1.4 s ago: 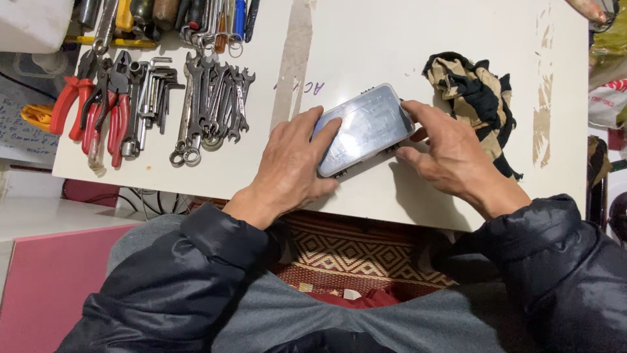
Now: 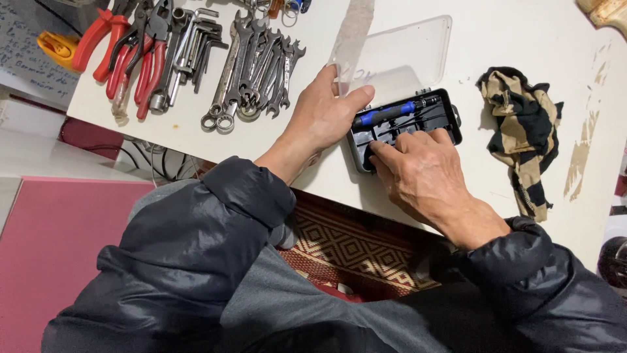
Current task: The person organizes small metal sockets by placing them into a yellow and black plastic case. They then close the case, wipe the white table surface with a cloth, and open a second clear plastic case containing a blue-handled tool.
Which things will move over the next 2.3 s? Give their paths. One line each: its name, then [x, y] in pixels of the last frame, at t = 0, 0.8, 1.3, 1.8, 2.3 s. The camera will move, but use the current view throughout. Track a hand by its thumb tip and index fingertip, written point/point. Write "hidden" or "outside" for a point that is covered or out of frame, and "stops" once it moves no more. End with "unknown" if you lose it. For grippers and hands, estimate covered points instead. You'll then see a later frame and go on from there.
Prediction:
right hand: [375, 154]/[374, 144] [385, 160]/[373, 158] [371, 156]/[380, 157] [375, 157]/[377, 156] [386, 145]/[389, 146]

